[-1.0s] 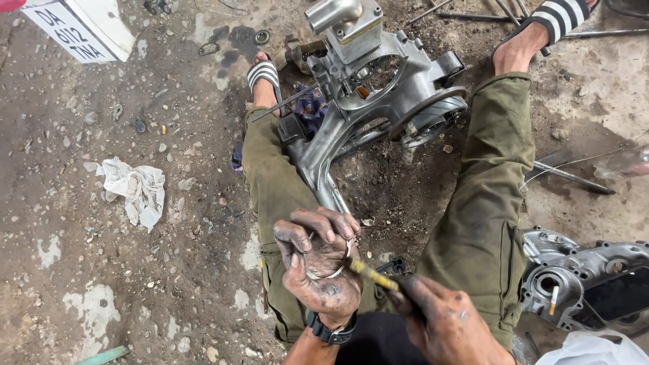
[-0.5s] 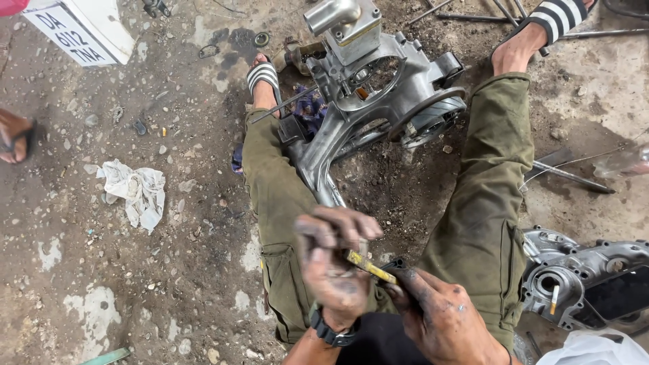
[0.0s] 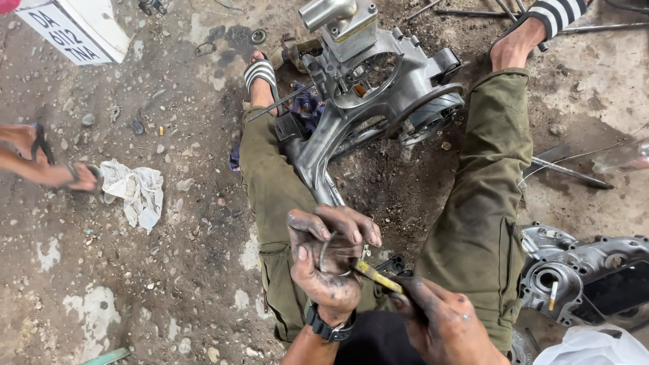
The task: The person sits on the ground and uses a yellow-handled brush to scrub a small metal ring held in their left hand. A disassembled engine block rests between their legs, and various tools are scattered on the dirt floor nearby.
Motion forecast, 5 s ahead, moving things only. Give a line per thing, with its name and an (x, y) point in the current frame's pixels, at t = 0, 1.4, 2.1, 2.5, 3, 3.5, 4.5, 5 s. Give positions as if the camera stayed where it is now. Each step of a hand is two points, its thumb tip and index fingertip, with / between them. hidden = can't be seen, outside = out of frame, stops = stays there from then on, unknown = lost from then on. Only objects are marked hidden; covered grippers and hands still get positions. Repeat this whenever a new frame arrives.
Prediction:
yellow-handled wire brush: (377, 277) (454, 209) (458, 203) (441, 212) (433, 218) (393, 241) (379, 248) (372, 257)
small metal ring: (339, 254) (420, 224) (423, 212) (411, 227) (385, 215) (400, 227) (388, 228) (351, 220)
left hand: (307, 247)/(329, 238) (356, 204)/(297, 185) (308, 190)/(273, 162) (397, 212)/(430, 203) (367, 199)/(400, 195) (344, 220)/(422, 210) (336, 234)/(415, 195) (321, 209)/(365, 188)
right hand: (401, 301)/(397, 287) (437, 215)/(433, 214) (441, 208)/(436, 208) (423, 220)/(419, 219) (437, 233)/(432, 240) (402, 260)/(404, 263) (389, 270)/(396, 275) (382, 274)/(385, 284)

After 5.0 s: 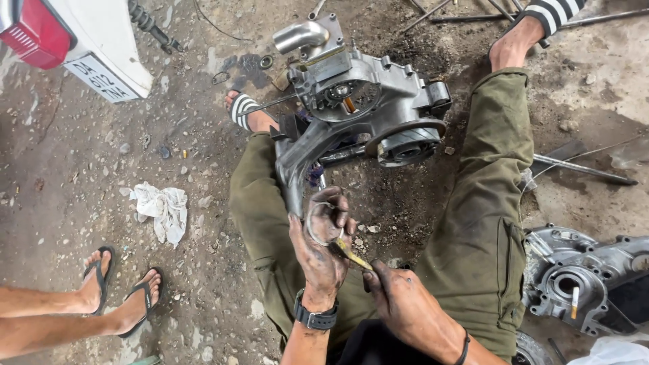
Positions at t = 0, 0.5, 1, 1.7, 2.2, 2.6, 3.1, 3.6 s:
yellow-handled wire brush: (357, 261) (350, 261) (361, 244) (356, 252) (363, 225) (376, 198) (362, 194) (347, 211)
small metal ring: (324, 224) (300, 237) (315, 224) (305, 221) (318, 214) (338, 211) (334, 210) (330, 209)
left hand: (295, 215)/(338, 194) (277, 227)/(307, 213) (296, 207)/(317, 209) (282, 208)/(313, 206) (298, 204)/(321, 190) (321, 197)/(339, 201) (313, 193)/(357, 186) (296, 193)/(354, 182)
right hand: (366, 277)/(371, 286) (357, 280)/(363, 285) (373, 265)/(381, 267) (376, 269)/(385, 270) (365, 243)/(365, 246) (358, 219)/(362, 214) (352, 211)/(350, 197) (354, 229)/(362, 232)

